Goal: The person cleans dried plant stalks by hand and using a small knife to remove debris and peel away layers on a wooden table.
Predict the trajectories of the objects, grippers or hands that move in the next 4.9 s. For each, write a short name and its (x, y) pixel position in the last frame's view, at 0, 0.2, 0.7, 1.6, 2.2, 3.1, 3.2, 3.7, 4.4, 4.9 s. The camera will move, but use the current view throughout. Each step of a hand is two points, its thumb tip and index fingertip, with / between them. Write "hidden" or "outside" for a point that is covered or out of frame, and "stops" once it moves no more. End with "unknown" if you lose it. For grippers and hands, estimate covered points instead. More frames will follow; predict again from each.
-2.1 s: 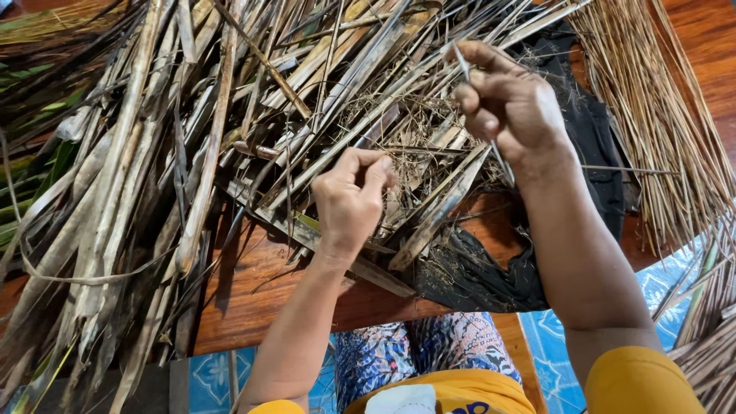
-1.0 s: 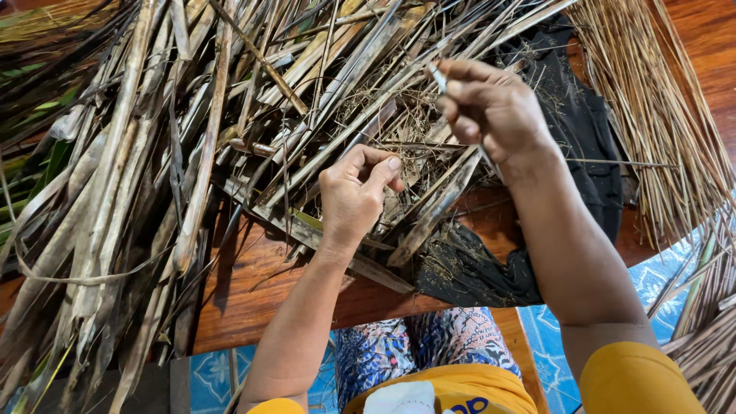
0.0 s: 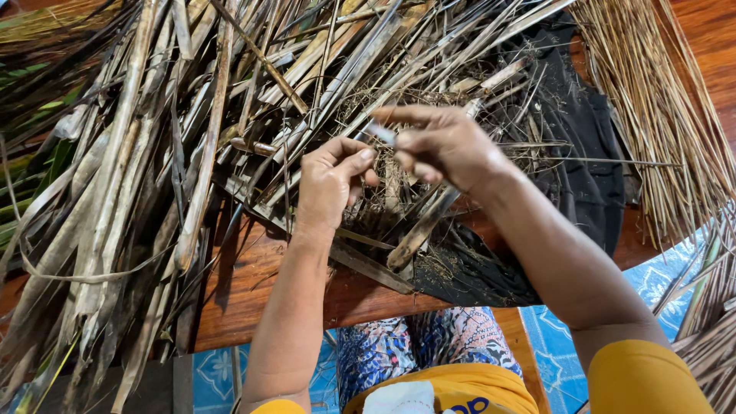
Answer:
small knife: (414, 154) (431, 139) (504, 91) (411, 159) (484, 115) (501, 95) (490, 105) (533, 70) (470, 113) (453, 129)
thin dried palm stalk: (397, 135) (401, 130) (431, 111) (382, 127) (416, 108) (311, 214) (285, 270) (280, 91) (393, 108) (395, 126)
left hand: (369, 154)/(372, 154) (377, 162)/(377, 163) (376, 167)/(378, 174) (352, 150)/(357, 153) (370, 159)/(370, 161) (301, 203)/(326, 207) (266, 182)/(252, 173) (112, 148)/(115, 164) (348, 137)/(334, 141) (396, 162)/(393, 142)
right hand: (405, 139)/(381, 119) (423, 114)/(407, 99) (496, 51)/(484, 32) (406, 144)/(384, 121) (483, 75)/(473, 43) (496, 53)/(487, 26) (481, 68)/(470, 44) (540, 40)/(538, 15) (467, 83)/(452, 58) (448, 107)/(441, 102)

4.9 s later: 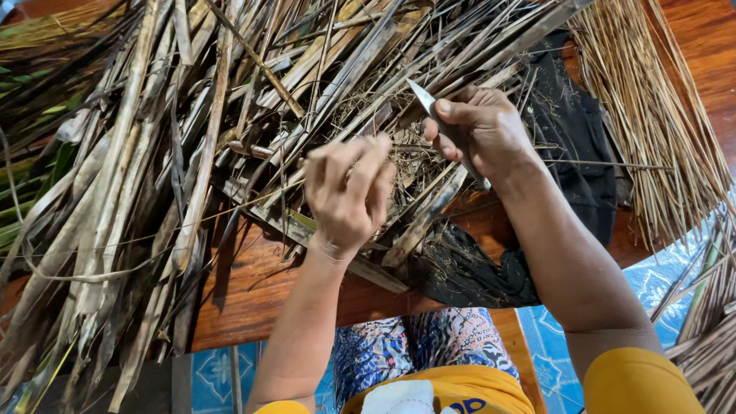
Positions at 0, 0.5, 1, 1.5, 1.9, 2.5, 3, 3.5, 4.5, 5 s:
small knife: (449, 131) (419, 159) (456, 131) (479, 110) (488, 107) (454, 96) (416, 160) (411, 165) (412, 163) (541, 159)
thin dried palm stalk: (391, 129) (373, 129) (386, 130) (386, 133) (385, 143) (360, 129) (369, 135) (365, 136) (366, 138) (517, 141)
left hand: (392, 164)/(389, 144) (362, 144)/(362, 132) (368, 151)/(368, 140) (364, 152)/(363, 152) (363, 162)/(365, 175) (326, 139)/(325, 136) (361, 153)/(360, 143) (363, 151)/(361, 146) (362, 151)/(360, 140) unknown
right hand: (443, 110)/(436, 105) (410, 143)/(389, 132) (442, 96)/(438, 75) (468, 70)/(464, 52) (482, 74)/(479, 55) (455, 72)/(443, 46) (396, 134)/(377, 118) (394, 144)/(375, 134) (396, 140)/(384, 131) (529, 119)/(537, 124)

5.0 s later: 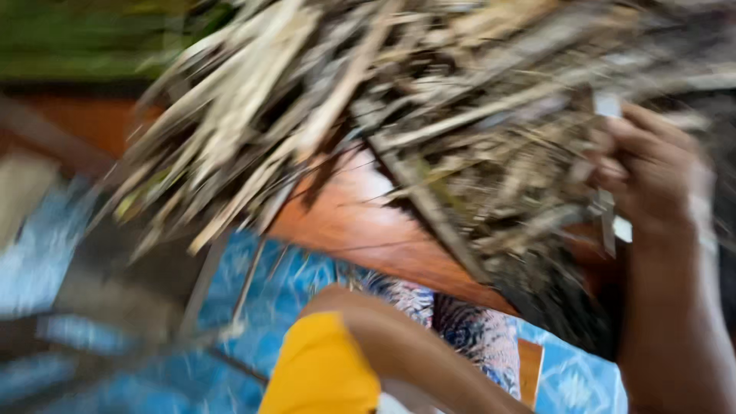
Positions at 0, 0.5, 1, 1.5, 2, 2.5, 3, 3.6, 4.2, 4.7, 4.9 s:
small knife: (609, 167) (682, 161) (493, 150) (491, 152) (537, 123) (488, 152) (549, 128) (494, 155) (496, 154) (490, 152) (518, 142)
thin dried palm stalk: (587, 144) (523, 123) (458, 102) (453, 118) (467, 114) (458, 125) (475, 114) (461, 124) (458, 117) (457, 125) (471, 113)
right hand: (605, 122)/(613, 129) (690, 145)/(692, 150) (486, 114)/(479, 103) (481, 121)/(472, 107) (534, 93)/(527, 69) (476, 124)/(463, 126) (548, 88)/(534, 72) (485, 122)/(467, 113) (496, 119)/(476, 99) (483, 126)/(463, 106) (516, 102)/(496, 86)

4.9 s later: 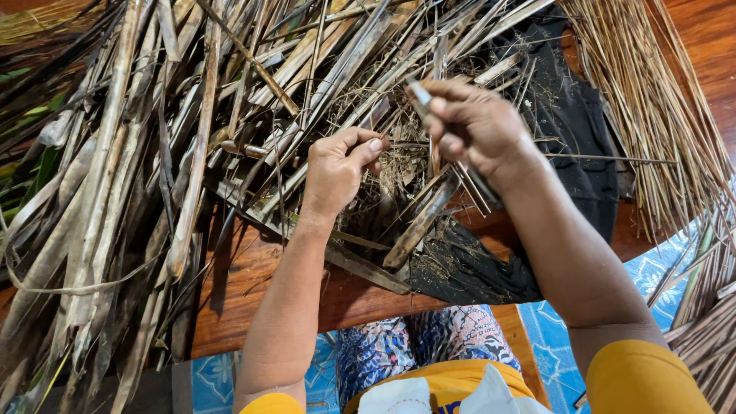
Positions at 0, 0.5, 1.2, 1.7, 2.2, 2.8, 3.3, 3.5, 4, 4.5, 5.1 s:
small knife: (451, 140) (424, 163) (434, 156) (480, 120) (431, 152) (425, 153) (490, 117) (485, 114) (454, 136) (418, 167) (458, 139)
thin dried palm stalk: (400, 121) (384, 129) (385, 121) (411, 105) (385, 119) (384, 120) (410, 108) (404, 106) (390, 110) (375, 125) (400, 123)
left hand: (378, 144)/(387, 142) (372, 138)/(378, 137) (369, 137)/(373, 138) (374, 138)/(376, 138) (371, 135)/(373, 140) (375, 136)/(373, 132) (373, 136)/(375, 135) (368, 133)/(368, 132) (365, 133)/(364, 133) (366, 131)/(368, 133) (385, 148)/(388, 153)
right hand: (440, 103)/(419, 90) (409, 131)/(385, 117) (419, 124)/(400, 103) (465, 80)/(453, 59) (420, 119)/(399, 108) (411, 122)/(395, 111) (473, 71)/(455, 59) (476, 69)/(463, 48) (441, 96)/(427, 77) (400, 137)/(382, 112) (446, 91)/(436, 87)

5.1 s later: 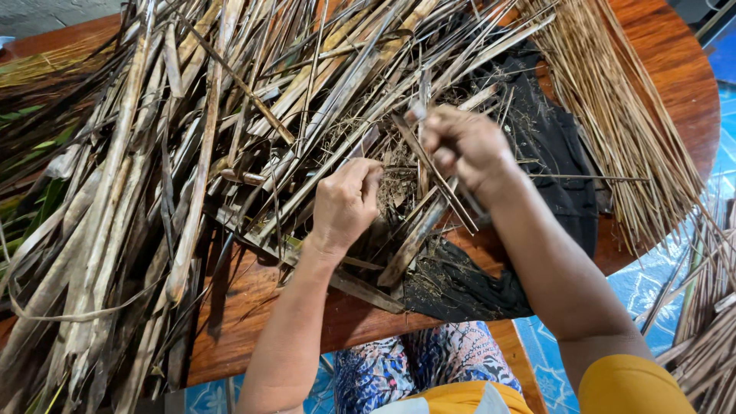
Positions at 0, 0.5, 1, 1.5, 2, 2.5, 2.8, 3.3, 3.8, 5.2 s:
small knife: (449, 163) (495, 136) (474, 137) (432, 178) (413, 188) (471, 149) (408, 194) (419, 184) (463, 149) (423, 181)
thin dried palm stalk: (393, 149) (410, 143) (397, 132) (371, 142) (372, 159) (394, 135) (366, 157) (378, 154) (398, 140) (374, 156)
left hand: (380, 173)/(383, 178) (361, 176)/(364, 186) (346, 164)/(348, 176) (346, 159)/(353, 165) (363, 166)/(366, 174) (358, 163)/(361, 167) (359, 163)/(362, 165) (372, 167)/(375, 168) (378, 170)/(376, 163) (375, 166)/(376, 174)
right hand: (435, 120)/(425, 117) (491, 88)/(479, 72) (466, 100)/(454, 84) (414, 139)/(398, 125) (398, 157)/(379, 143) (455, 105)/(441, 89) (390, 168)/(371, 153) (401, 155)/(383, 147) (452, 105)/(433, 107) (401, 147)/(388, 140)

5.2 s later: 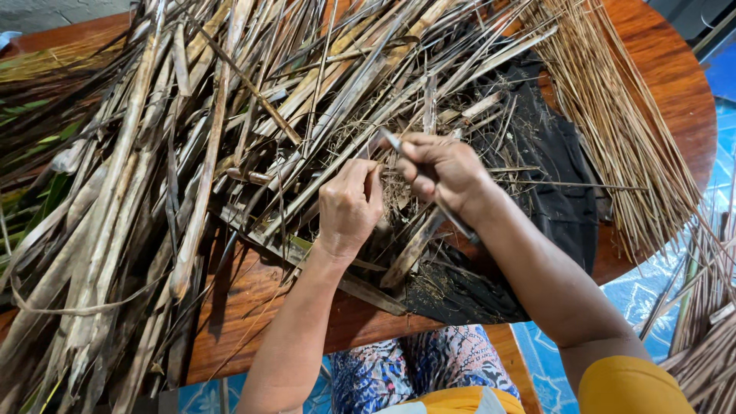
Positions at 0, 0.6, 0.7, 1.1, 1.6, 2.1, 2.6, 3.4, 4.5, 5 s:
small knife: (428, 184) (443, 177) (425, 188) (421, 191) (491, 137) (429, 190) (434, 191) (434, 188) (482, 152) (410, 201)
thin dried palm stalk: (379, 159) (379, 151) (372, 159) (377, 162) (415, 134) (386, 160) (390, 163) (393, 164) (416, 142) (380, 173)
left hand: (380, 169)/(381, 176) (361, 165)/(364, 173) (364, 164)/(365, 172) (373, 166)/(374, 174) (365, 171)/(372, 174) (368, 177)/(378, 177) stops
right hand: (407, 150)/(394, 143) (431, 137)/(414, 121) (409, 154)/(390, 141) (397, 160)/(381, 150) (486, 94)/(462, 86) (406, 154)/(387, 154) (417, 151)/(399, 138) (417, 155)/(405, 152) (471, 109)/(456, 92) (391, 175)/(375, 167)

